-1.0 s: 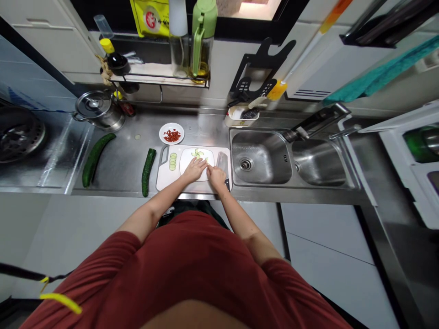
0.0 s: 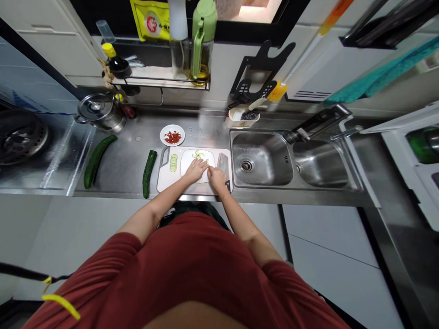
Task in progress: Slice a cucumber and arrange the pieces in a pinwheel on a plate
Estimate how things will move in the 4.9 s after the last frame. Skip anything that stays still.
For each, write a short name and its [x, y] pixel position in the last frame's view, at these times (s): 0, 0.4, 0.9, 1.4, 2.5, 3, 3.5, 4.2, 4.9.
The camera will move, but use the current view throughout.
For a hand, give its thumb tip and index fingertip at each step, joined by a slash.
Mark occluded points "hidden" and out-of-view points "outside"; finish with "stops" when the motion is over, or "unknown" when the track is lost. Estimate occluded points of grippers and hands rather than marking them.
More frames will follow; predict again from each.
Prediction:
thin cucumber slice: [173, 169] [173, 169] [173, 169] hidden [173, 169] [172, 168] [181, 157] [191, 154] [195, 154]
left hand: [204, 169]/[210, 167] [206, 168]/[209, 167] [200, 171]/[205, 168] [186, 169]/[190, 165] [173, 171]/[170, 171] [172, 170]/[172, 170] [180, 157]/[177, 156] [191, 154]/[187, 152] [187, 146]/[196, 154]
right hand: [209, 170]/[209, 168] [211, 168]/[210, 168] [210, 171]/[209, 170] [210, 172]/[209, 171] [211, 174]/[207, 170] [210, 174]/[207, 170] [209, 170]/[205, 168] [195, 152]/[194, 152] [199, 149]/[199, 153]

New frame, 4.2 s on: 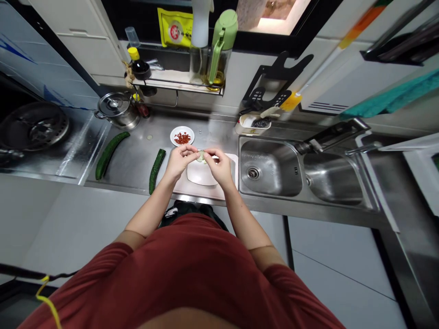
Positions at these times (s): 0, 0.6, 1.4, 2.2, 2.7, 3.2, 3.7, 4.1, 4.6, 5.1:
thin cucumber slice: [201, 154] [204, 155] [203, 157] [205, 158] [206, 159] [210, 159] [214, 165] stops
left hand: [201, 154]/[196, 152] [198, 146]/[205, 156] [201, 156]/[203, 146] [203, 157]/[200, 143] [205, 156]/[202, 144] [209, 160]/[206, 157] [212, 168]/[212, 167] stops
right hand: [205, 153]/[204, 153] [210, 151]/[209, 154] [207, 155]/[207, 160] [209, 156]/[210, 161] [209, 154]/[211, 159] [212, 158]/[217, 161] [217, 165]/[220, 166] [218, 166]/[219, 166] [218, 166]/[219, 165] [223, 162]/[224, 162]

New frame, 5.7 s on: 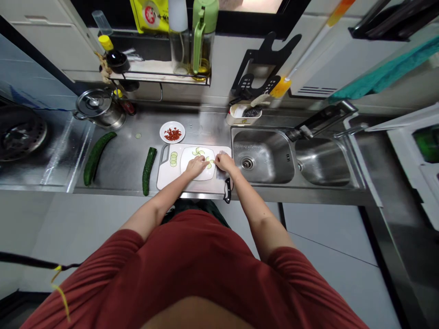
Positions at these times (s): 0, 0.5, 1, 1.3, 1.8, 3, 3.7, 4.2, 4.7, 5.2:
left hand: [208, 165]/[209, 164] [207, 165]/[209, 164] [204, 166]/[209, 164] [204, 166]/[209, 164] [205, 166]/[209, 165] [201, 169]/[206, 167] [188, 164]/[192, 160] [172, 165]/[168, 162] [172, 167]/[170, 165] [172, 165]/[172, 163]
right hand: [215, 161]/[217, 162] [215, 162]/[216, 163] [215, 161]/[216, 162] [215, 161]/[216, 162] [216, 161]/[216, 162] [210, 166]/[209, 165] [213, 165]/[208, 162] [207, 172]/[201, 169] stops

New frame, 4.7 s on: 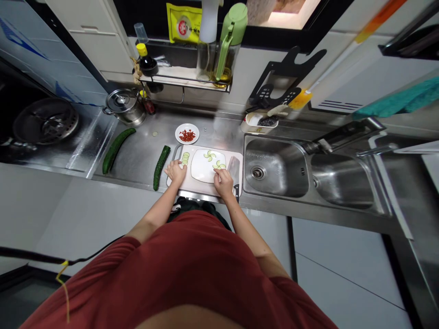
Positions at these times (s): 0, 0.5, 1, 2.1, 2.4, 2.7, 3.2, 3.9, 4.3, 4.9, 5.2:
thin cucumber slice: [185, 163] [184, 161] [197, 152] [211, 153] [211, 156] [211, 156] [210, 156] [212, 158] [213, 159] [208, 168] [206, 172]
left hand: [184, 166]/[181, 164] [183, 165]/[183, 162] [197, 153]/[195, 150] [208, 149]/[204, 148] [209, 149]/[211, 152] [210, 154]/[209, 148] [210, 154]/[207, 143] [212, 154]/[211, 144] [213, 156]/[212, 143] [207, 166]/[209, 158] [204, 171]/[208, 166]
right hand: [217, 174]/[213, 171] [217, 175]/[212, 171] [217, 164]/[213, 161] [215, 150]/[216, 152] [214, 153]/[214, 156] [213, 156]/[213, 158] [214, 155]/[213, 156] [214, 156]/[215, 158] [214, 157]/[215, 159] [209, 169]/[210, 170] [209, 175]/[209, 177]

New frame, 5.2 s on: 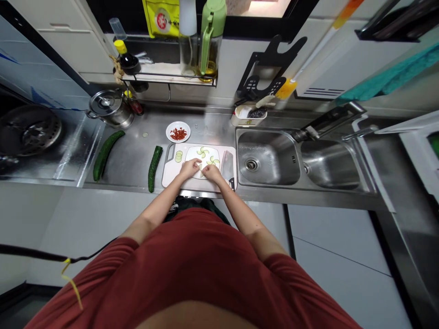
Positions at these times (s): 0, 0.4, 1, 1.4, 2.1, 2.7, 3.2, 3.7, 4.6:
left hand: [198, 168]/[202, 163] [198, 170]/[202, 168] [199, 170]/[201, 168] [199, 170]/[201, 168] [185, 162]/[185, 158] [184, 164]/[185, 160] [199, 171]/[199, 167] [199, 170]/[200, 168] [195, 165]/[195, 162]
right hand: [204, 172]/[204, 173] [204, 172]/[204, 172] [204, 175]/[202, 173] [203, 175]/[201, 173] [219, 171]/[219, 167] [220, 170]/[218, 166] [203, 177]/[202, 174] stops

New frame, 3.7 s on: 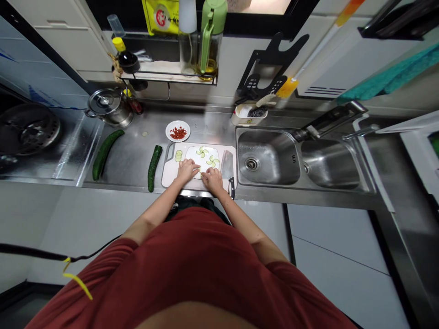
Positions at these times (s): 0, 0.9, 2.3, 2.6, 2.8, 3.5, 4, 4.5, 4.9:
thin cucumber slice: [178, 159] [178, 159] [178, 158] [182, 153] [185, 149] [200, 150] [202, 148] [203, 151] [201, 152]
left hand: [199, 170]/[200, 168] [195, 165]/[195, 162] [176, 160]/[176, 159] unknown
right hand: [202, 177]/[201, 175] [202, 176]/[201, 174] [209, 172]/[206, 169] [209, 171]/[206, 168] [209, 164]/[206, 162] [202, 146]/[202, 148] [206, 144]/[205, 146] [204, 146]/[203, 148] [203, 147]/[202, 149]

